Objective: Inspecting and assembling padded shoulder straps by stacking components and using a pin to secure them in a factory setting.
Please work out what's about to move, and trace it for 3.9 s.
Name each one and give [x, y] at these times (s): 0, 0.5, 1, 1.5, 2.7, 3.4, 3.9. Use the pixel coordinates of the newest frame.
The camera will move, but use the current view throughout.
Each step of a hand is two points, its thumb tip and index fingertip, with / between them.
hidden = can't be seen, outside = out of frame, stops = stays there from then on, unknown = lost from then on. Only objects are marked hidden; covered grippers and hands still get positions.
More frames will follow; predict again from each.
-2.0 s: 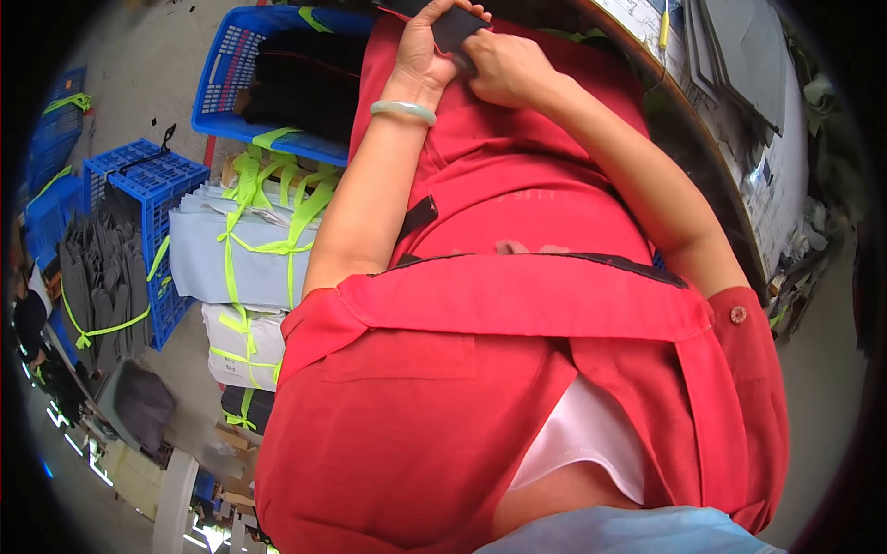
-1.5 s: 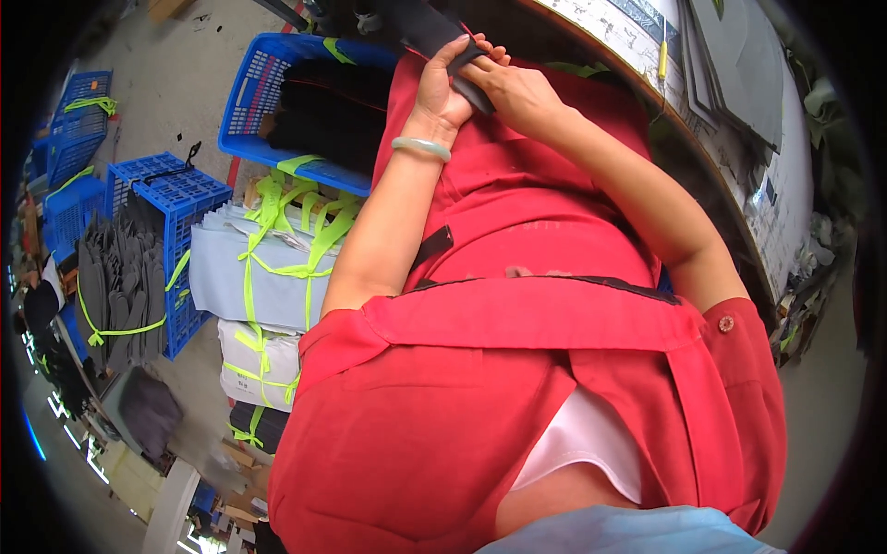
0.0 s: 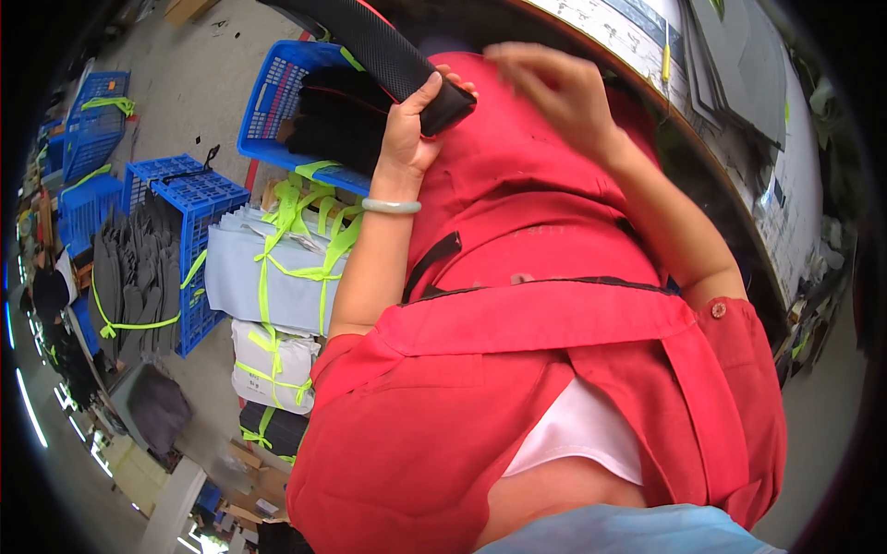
black padded shoulder strap with red edge: [371, 39] [553, 31] [556, 38] [393, 61] [383, 42] [426, 76] [489, 85]
left hand: [437, 76]/[450, 71] [534, 170]/[534, 211] [515, 133]/[520, 153] [433, 62]/[452, 63] [480, 118]/[476, 96] [414, 46]/[394, 37] [467, 67]/[460, 54]
right hand: [497, 84]/[484, 65] outside outside [494, 87]/[477, 63] [476, 101]/[488, 100] [485, 73]/[486, 71] [487, 53]/[499, 62]

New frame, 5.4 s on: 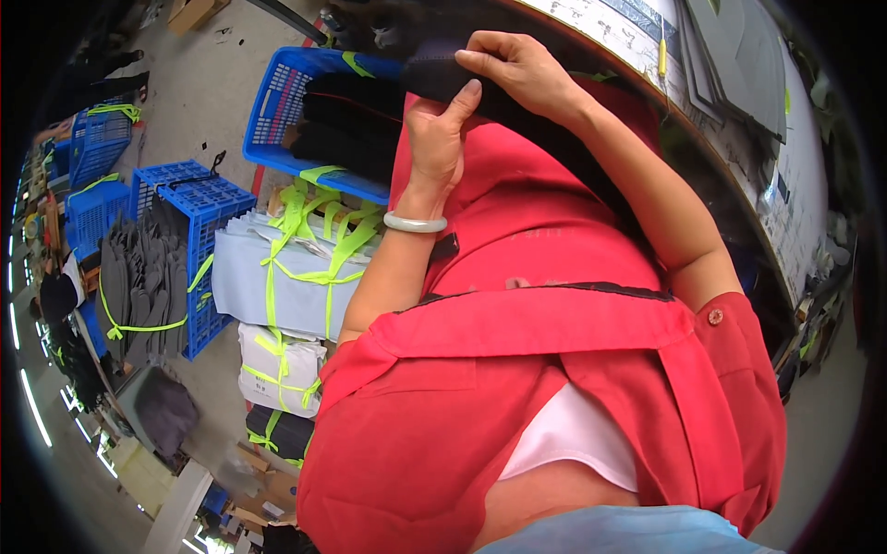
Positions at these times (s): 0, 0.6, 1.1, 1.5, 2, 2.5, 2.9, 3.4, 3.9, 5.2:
black padded shoulder strap with red edge: [554, 136] [578, 155] [571, 152] [541, 143] [490, 107] [456, 60] [437, 65] [402, 61] [394, 92] [452, 198]
left hand: [468, 85]/[467, 68] [477, 85]/[481, 75] [447, 77]/[456, 69] [388, 72]/[387, 64] [425, 63]/[427, 56] [479, 81]/[488, 81] [494, 103]/[502, 98] [485, 106]/[487, 98] [381, 58]/[390, 59] [505, 107]/[507, 123]
right hand: [459, 57]/[474, 66] [455, 58]/[468, 69] [475, 77]/[482, 88] [515, 135]/[516, 123] [518, 149]/[523, 141] [510, 134]/[520, 125] [513, 114]/[514, 119] [507, 102]/[509, 113] [495, 148]/[499, 145] [488, 71]/[486, 67]

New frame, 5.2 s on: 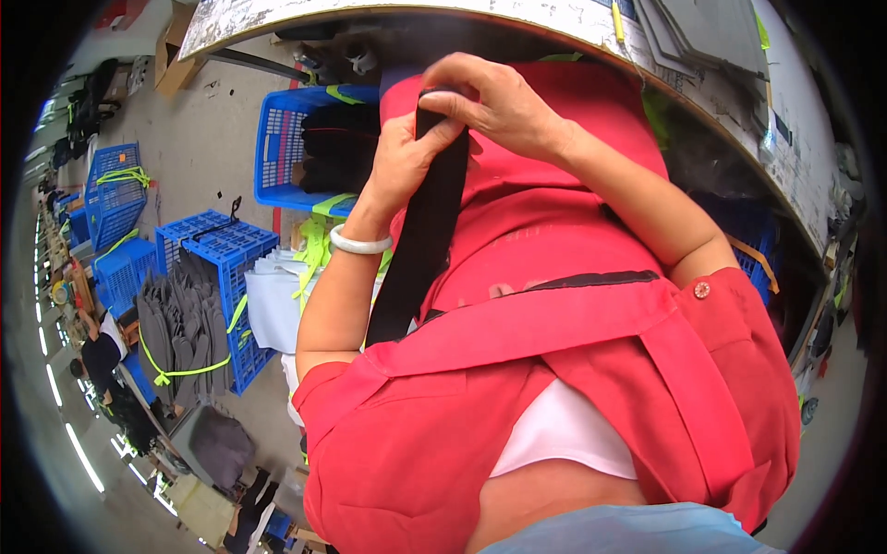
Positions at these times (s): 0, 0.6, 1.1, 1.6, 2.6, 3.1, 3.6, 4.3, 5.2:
black padded shoulder strap with red edge: [430, 222] [431, 227] [425, 214] [417, 212] [419, 228] [417, 221] [405, 218] [418, 224] [420, 231]
yellow-handled pin tool: [618, 22] [618, 22] hidden hidden [500, 127] [479, 125] [483, 120] [490, 140] [491, 161]
left hand: [460, 123]/[469, 136] [475, 141]/[480, 143] [436, 113]/[456, 117] [425, 118]/[434, 112] [432, 135]/[438, 124] [410, 124]/[418, 110] [419, 148]/[420, 126] [436, 143]/[441, 129] [457, 170]/[459, 162]
right hand: [428, 97]/[429, 91] [465, 68]/[472, 85] outside [540, 13]/[543, 14] [465, 140]/[467, 142] [456, 122]/[451, 146] [462, 133]/[470, 135] [476, 130]/[478, 150] [475, 152]/[482, 174]

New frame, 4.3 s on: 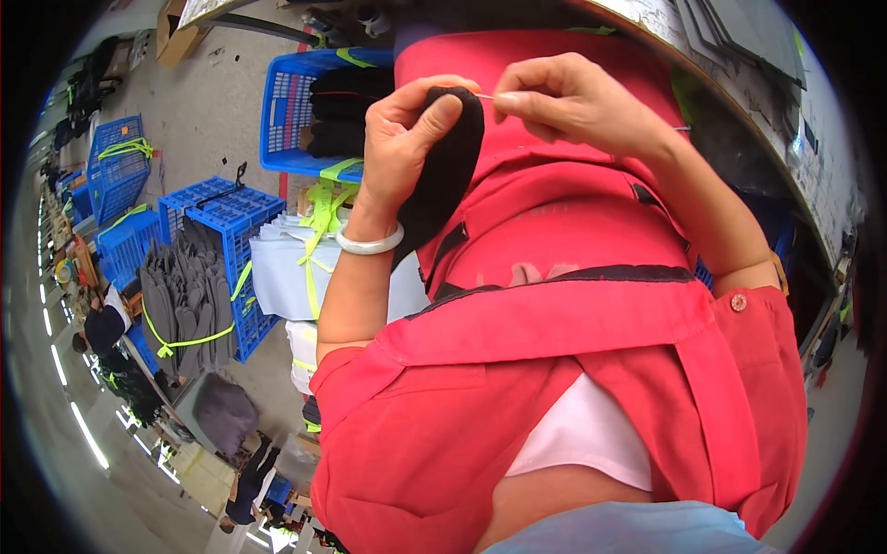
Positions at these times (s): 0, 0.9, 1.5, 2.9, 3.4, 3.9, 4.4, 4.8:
black padded shoulder strap with red edge: [437, 191] [437, 199] [433, 206] [431, 208] [437, 205] [443, 206] stops
yellow-handled pin tool: [534, 102] [534, 124] [531, 127] [525, 132] [536, 120] [542, 129] [540, 123] [542, 133]
left hand: [460, 103]/[466, 88] [482, 133]/[484, 125] [471, 135]/[475, 119] [453, 123]/[456, 105] [480, 141]/[484, 124] [493, 149]/[496, 133] [487, 141]/[492, 125] [490, 141]/[494, 129]
right hand: [507, 92]/[508, 114] [505, 116]/[511, 140] [494, 128]/[499, 141] [486, 123]/[482, 143] [499, 122]/[510, 126] [507, 132]/[517, 132] [506, 127]/[519, 135] [506, 127]/[511, 148]

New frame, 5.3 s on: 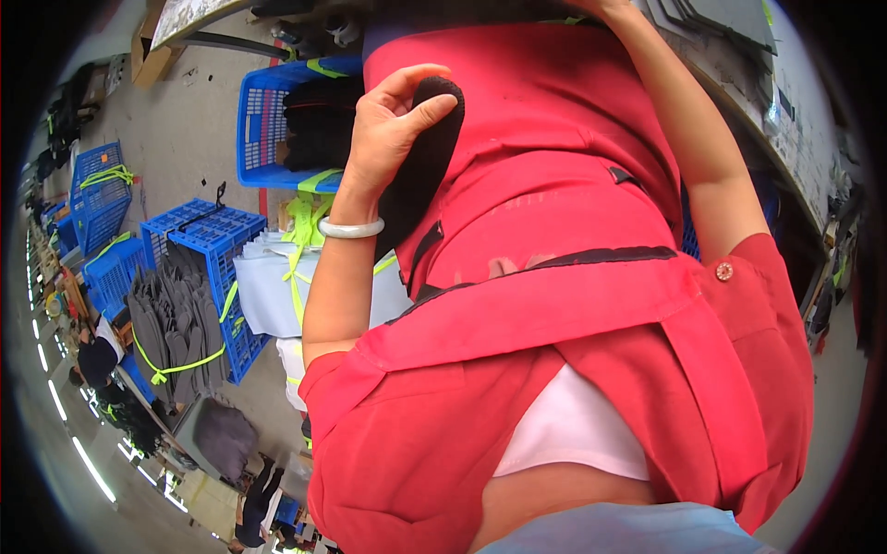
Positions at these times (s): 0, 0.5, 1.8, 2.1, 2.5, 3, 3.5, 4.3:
black padded shoulder strap with red edge: [419, 177] [415, 166] [307, 89] [297, 74] [315, 77] [309, 78] [313, 73] [357, 109]
yellow-handled pin tool: [568, 32] outside stops
left hand: [454, 103]/[448, 73] [443, 141]/[443, 137] [398, 100]/[397, 91] [355, 75]/[367, 65] [335, 70]/[351, 58] [336, 66]/[357, 50] [375, 51]/[386, 41] [247, 125]/[257, 120]
right hand: outside [442, 23]/[453, 39] [408, 97]/[427, 99] [405, 88]/[440, 97] [418, 75]/[412, 69] [421, 74]/[413, 62] [448, 59]/[441, 62] [468, 94]/[454, 85]

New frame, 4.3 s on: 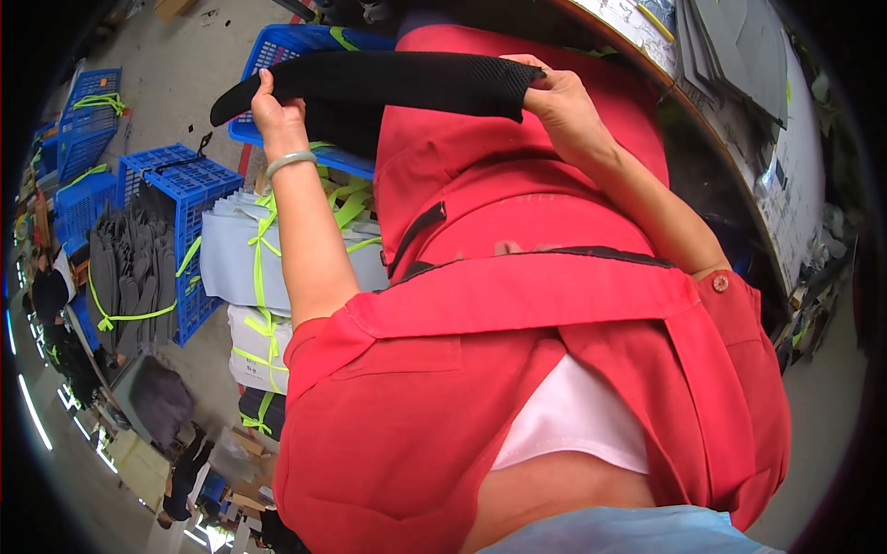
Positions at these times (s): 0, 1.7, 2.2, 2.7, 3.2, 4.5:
black padded shoulder strap with red edge: [381, 78] hidden [481, 37] [529, 81] [532, 101] [402, 9]
right hand: [503, 90]/[490, 79] outside outside/[476, 4] [466, 2]/[476, 5] [457, 10]/[464, 14] [465, 64]/[478, 79]

